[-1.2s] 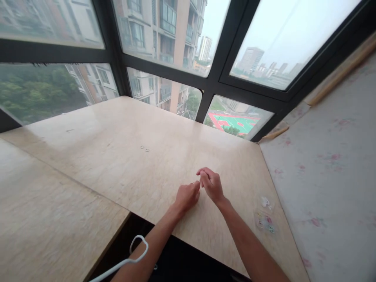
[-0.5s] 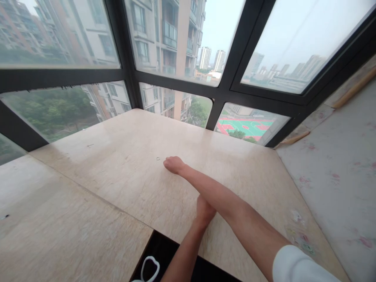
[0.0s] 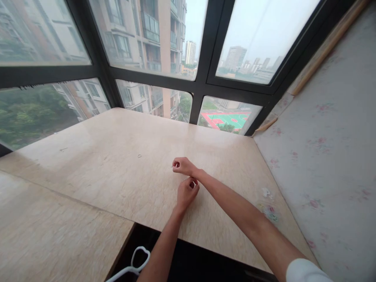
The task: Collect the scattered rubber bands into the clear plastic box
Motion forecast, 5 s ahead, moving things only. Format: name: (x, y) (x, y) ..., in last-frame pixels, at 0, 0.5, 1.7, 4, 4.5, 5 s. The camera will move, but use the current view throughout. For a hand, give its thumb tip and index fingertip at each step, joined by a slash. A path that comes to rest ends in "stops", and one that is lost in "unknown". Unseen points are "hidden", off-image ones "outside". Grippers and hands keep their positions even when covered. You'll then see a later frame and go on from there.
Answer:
small rubber band: (175, 166) (220, 181) hidden hidden hidden hidden
small rubber band: (140, 156) (140, 156) (140, 156) (174, 158) (252, 187) hidden
left hand: (195, 184)/(195, 184) (195, 179)/(192, 180) (199, 180)/(193, 182) (173, 157)/(174, 159) (249, 184)/(249, 187) (282, 210)/(281, 213)
right hand: (175, 169)/(174, 169) (218, 179)/(218, 183) (295, 222)/(286, 229) unknown

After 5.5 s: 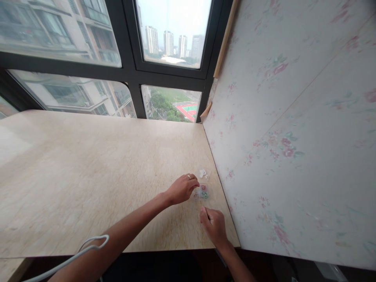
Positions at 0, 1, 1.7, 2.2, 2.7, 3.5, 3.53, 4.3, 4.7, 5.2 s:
clear lid with white label: (204, 174) (204, 174) (203, 171) (199, 190) stops
left hand: (196, 186)/(199, 189) (172, 187)/(177, 188) (169, 181)/(173, 181) (169, 181)/(172, 181) (169, 181)/(173, 181) (197, 200)/(198, 182) (197, 200)/(199, 182) (197, 200)/(197, 183) (192, 195)/(195, 181) (156, 187)/(158, 182)
right hand: (202, 208)/(202, 224) (207, 196)/(204, 205) (199, 176)/(200, 162) (200, 196)/(195, 178) (198, 199)/(192, 182) (206, 199)/(200, 181) (206, 199)/(200, 182) (208, 200)/(199, 183) (182, 214)/(175, 199) (157, 203)/(154, 209)

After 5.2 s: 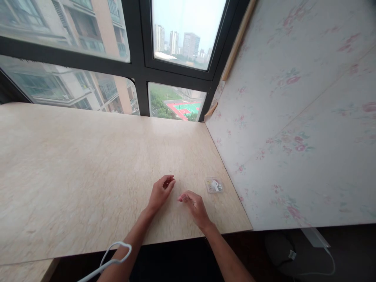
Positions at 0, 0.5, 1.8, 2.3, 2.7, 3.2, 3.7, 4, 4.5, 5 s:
left hand: (175, 182)/(175, 178) (170, 179)/(173, 183) (188, 194)/(191, 189) (190, 194)/(195, 190) (174, 188)/(184, 189) (166, 189)/(177, 191) (165, 186)/(172, 187) (166, 185)/(174, 187) (173, 187)/(179, 193) (176, 190)/(179, 194)
right hand: (183, 195)/(178, 202) (178, 186)/(175, 203) (178, 197)/(179, 204) (176, 196)/(183, 205) (169, 195)/(170, 203) (167, 198)/(167, 202) (158, 205)/(160, 197) (159, 211)/(165, 197) (163, 206)/(168, 199) (170, 195)/(170, 191)

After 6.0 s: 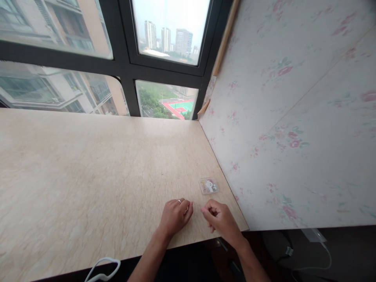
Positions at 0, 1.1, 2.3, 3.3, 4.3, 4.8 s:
clear plastic box: (210, 186) (198, 187) (173, 199) (163, 201) (71, 193) (34, 201)
clear lid with white label: (210, 185) (199, 184) (175, 195) (166, 194) (218, 191) (219, 190)
bunch of colorful rubber bands: hidden hidden hidden (165, 200) (74, 193) (42, 202)
left hand: (191, 203)/(186, 213) (190, 199)/(181, 183) (174, 211)/(166, 185) (166, 210)/(160, 185) (50, 197)/(70, 181) (39, 184)/(22, 187)
right hand: (202, 208)/(206, 217) (198, 193)/(199, 171) (176, 209)/(165, 191) (172, 200)/(164, 197) (214, 196)/(216, 184) unknown

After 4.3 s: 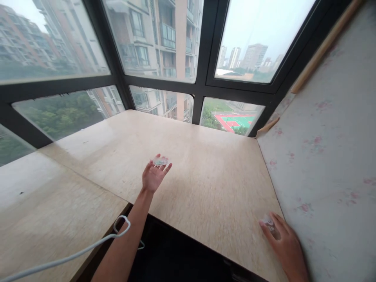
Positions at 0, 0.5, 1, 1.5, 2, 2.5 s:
clear plastic box: (160, 162) (140, 160) (144, 149) (235, 195) (254, 215) (258, 215)
clear lid with white label: (269, 222) (270, 222) (271, 221) (272, 220) (268, 198) (272, 199)
bunch of colorful rubber bands: (160, 163) (142, 163) (145, 159) stops
left hand: (153, 160)/(160, 155) (145, 152)/(138, 151) (152, 149)/(145, 141) (237, 201)/(230, 179) (251, 224)/(252, 204) (247, 221)/(247, 196)

